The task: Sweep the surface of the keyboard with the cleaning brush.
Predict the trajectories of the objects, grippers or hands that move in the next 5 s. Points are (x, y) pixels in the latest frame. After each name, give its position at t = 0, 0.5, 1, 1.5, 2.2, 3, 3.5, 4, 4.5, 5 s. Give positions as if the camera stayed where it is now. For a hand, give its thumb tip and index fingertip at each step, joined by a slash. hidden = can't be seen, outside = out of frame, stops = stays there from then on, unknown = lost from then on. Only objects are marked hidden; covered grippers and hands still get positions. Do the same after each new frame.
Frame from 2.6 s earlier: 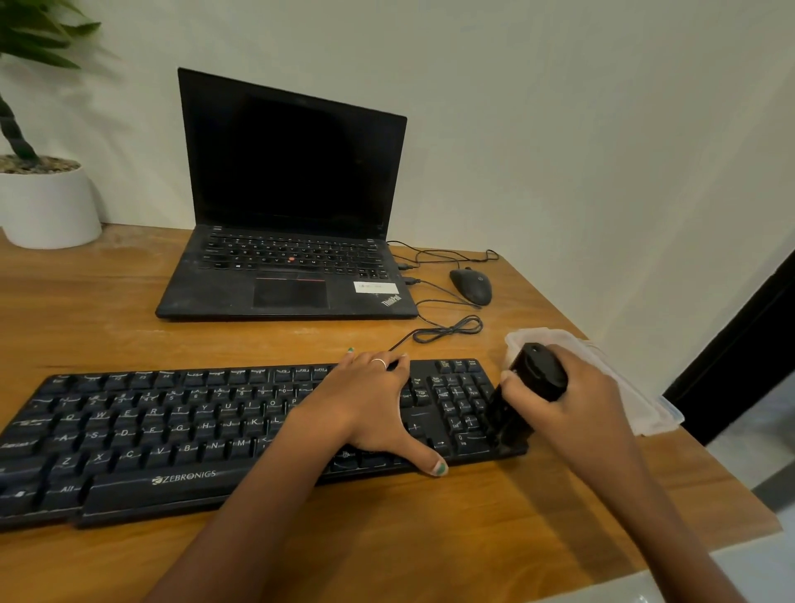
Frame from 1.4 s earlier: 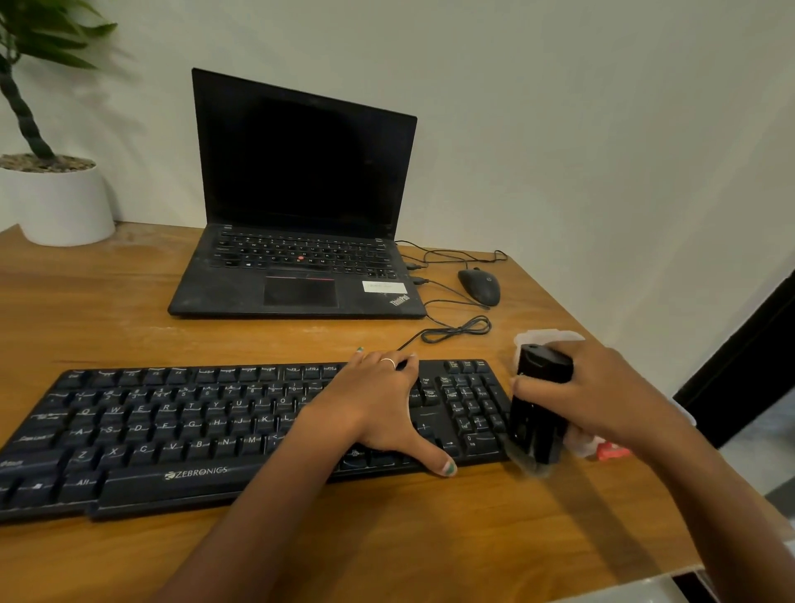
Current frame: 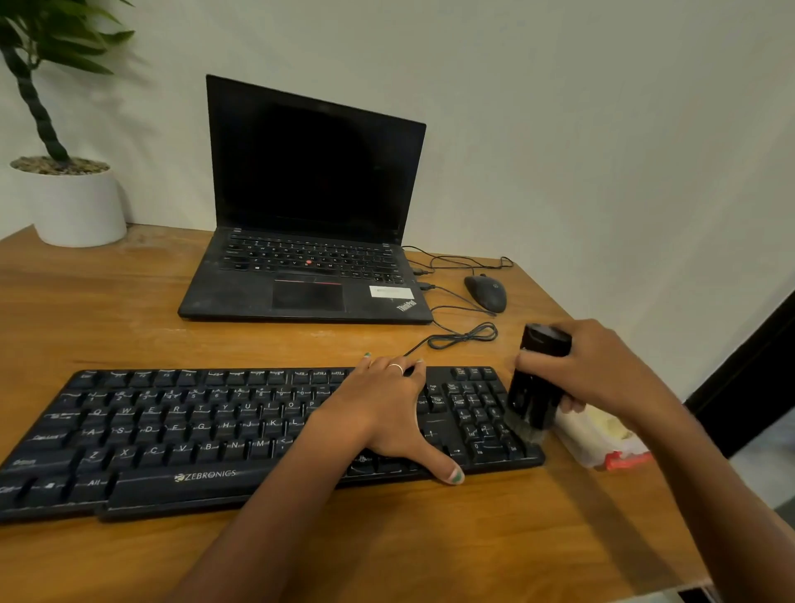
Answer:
black cleaning brush: (537, 380) (492, 353) (495, 350) (503, 366) (506, 380) (522, 386) (546, 415) (531, 410) (546, 387) (537, 380)
right hand: (512, 351)/(525, 352) (475, 329)/(490, 337) (472, 329)/(487, 331) (480, 346)/(495, 357) (480, 355)/(495, 362) (496, 363)/(509, 375) (517, 383)/(526, 387) (510, 384)/(520, 393) (523, 364)/(536, 370) (514, 356)/(526, 361)

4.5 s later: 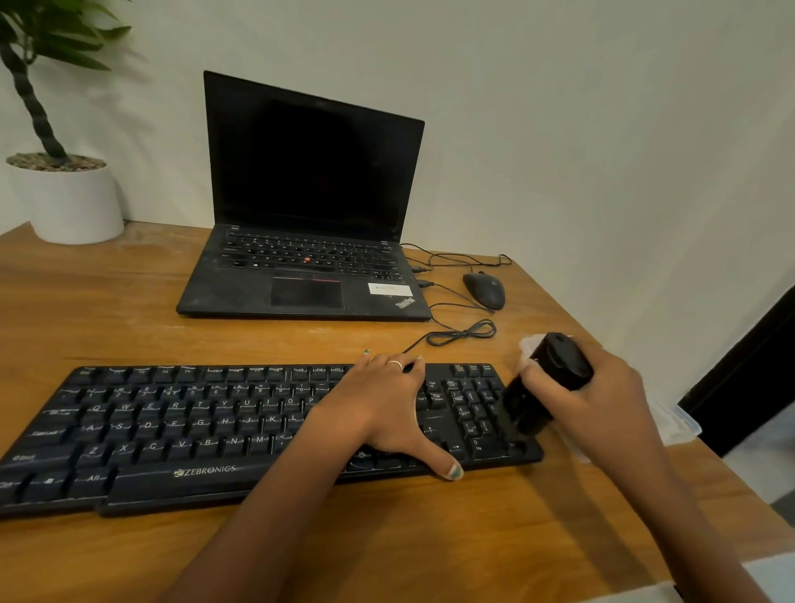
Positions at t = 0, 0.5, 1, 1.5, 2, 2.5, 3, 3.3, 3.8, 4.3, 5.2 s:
black cleaning brush: (544, 383) (536, 376) (516, 366) (508, 359) (499, 350) (520, 354) (551, 382) (551, 382) (529, 411) (519, 405) (514, 386)
right hand: (522, 360)/(535, 365) (513, 352)/(525, 357) (495, 346)/(507, 352) (491, 336)/(503, 341) (481, 327)/(494, 337) (498, 333)/(515, 338) (519, 359)/(543, 358) (517, 363)/(538, 363) (499, 391)/(517, 395) (490, 381)/(506, 379) (491, 360)/(505, 369)

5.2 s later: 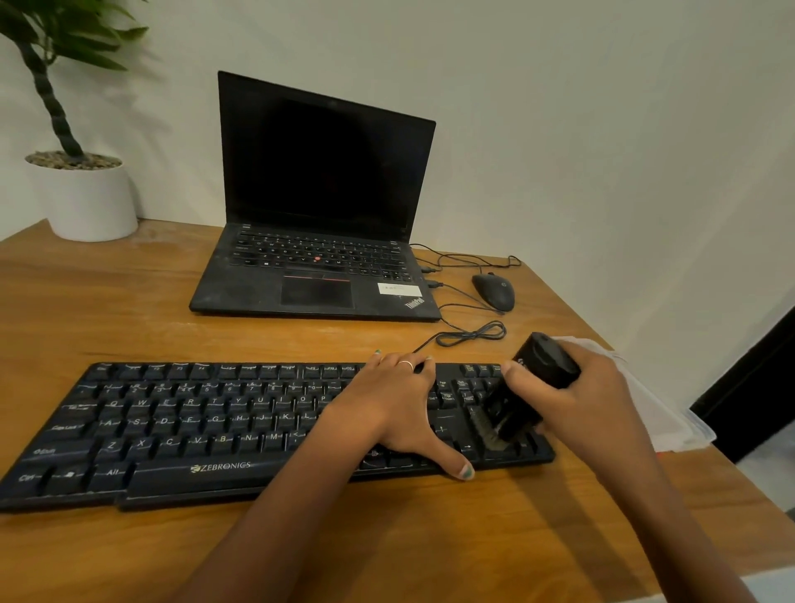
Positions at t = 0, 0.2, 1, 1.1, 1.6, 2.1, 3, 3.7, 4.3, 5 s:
black cleaning brush: (527, 388) (533, 380) (514, 373) (507, 370) (516, 363) (518, 357) (511, 346) (504, 348) (496, 345) (493, 367)
right hand: (503, 362)/(518, 370) (506, 358)/(526, 366) (488, 350)/(506, 353) (485, 348)/(500, 351) (491, 345)/(505, 351) (493, 338)/(508, 339) (488, 326)/(505, 334) (483, 327)/(497, 331) (476, 325)/(492, 335) (468, 337)/(484, 342)

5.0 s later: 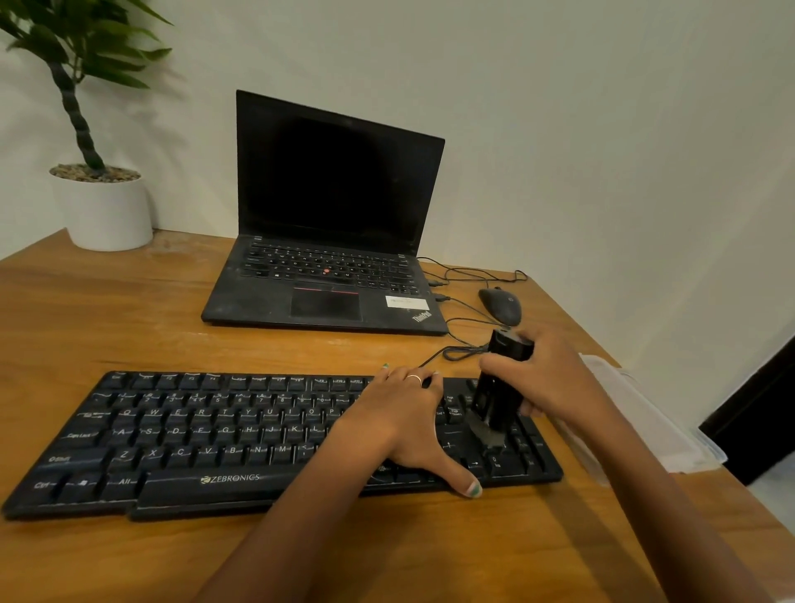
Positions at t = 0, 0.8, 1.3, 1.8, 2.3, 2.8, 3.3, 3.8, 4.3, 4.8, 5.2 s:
black cleaning brush: (501, 383) (518, 411) (525, 429) (529, 428) (454, 334) (480, 342) (435, 345) (463, 333) (478, 354) (448, 365) (458, 362)
left hand: (476, 484)/(447, 364) (477, 485)/(447, 364) (475, 485)/(446, 362) (423, 488)/(408, 361) (426, 488)/(411, 363) (426, 488)/(406, 362) (426, 485)/(398, 363) stops
right hand: (477, 353)/(492, 358) (485, 381)/(500, 379) (495, 397)/(511, 403) (501, 397)/(514, 395) (439, 313)/(450, 320) (455, 326)/(469, 318) (419, 321)/(431, 326) (443, 319)/(456, 312) (456, 335)/(474, 334) (432, 339)/(447, 341) (439, 338)/(457, 346)

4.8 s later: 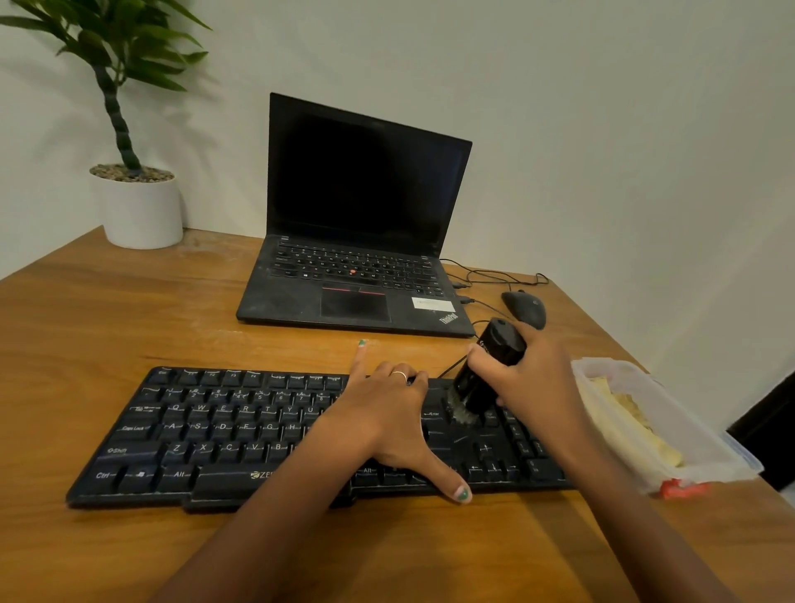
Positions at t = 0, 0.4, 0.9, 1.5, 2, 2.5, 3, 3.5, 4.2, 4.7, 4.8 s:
black cleaning brush: (486, 368) (495, 365) (516, 371) (514, 381) (503, 372) (481, 365) (472, 360) (481, 361) (527, 372) (568, 393) (557, 398)
left hand: (463, 486)/(431, 364) (464, 485)/(431, 363) (464, 487)/(430, 363) (463, 487)/(430, 363) (464, 487)/(430, 364) (463, 489)/(430, 364) (464, 487)/(431, 366) (464, 488)/(430, 366) (463, 487)/(431, 364) (462, 483)/(440, 347) (463, 481)/(439, 346)
right hand: (469, 342)/(485, 344) (476, 341)/(494, 349) (497, 346)/(510, 352) (493, 353)/(509, 359) (481, 344)/(505, 351) (463, 337)/(476, 338) (453, 337)/(464, 338) (456, 339)/(472, 335) (502, 347)/(517, 345) (557, 359)/(558, 364) (544, 362)/(553, 365)

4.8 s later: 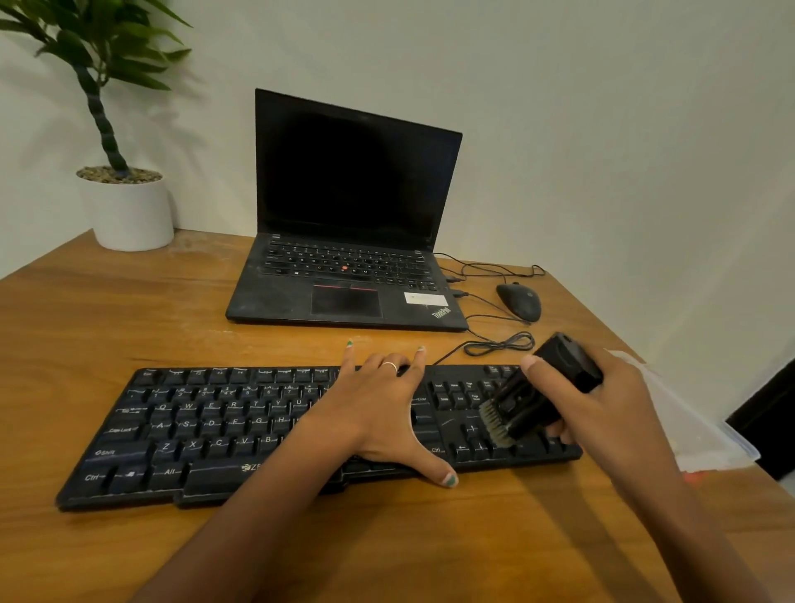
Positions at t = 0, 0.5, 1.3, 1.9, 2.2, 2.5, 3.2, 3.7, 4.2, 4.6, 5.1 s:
black cleaning brush: (543, 389) (512, 399) (496, 381) (480, 383) (487, 374) (482, 379) (513, 396) (509, 416) (523, 393) (524, 410) (517, 390)
right hand: (530, 354)/(539, 356) (488, 369)/(499, 376) (472, 355)/(484, 363) (458, 353)/(471, 362) (459, 345)/(475, 358) (460, 349)/(474, 359) (488, 367)/(504, 377) (490, 379)/(499, 383) (500, 367)/(513, 370) (495, 375)/(511, 379) (492, 366)/(507, 375)

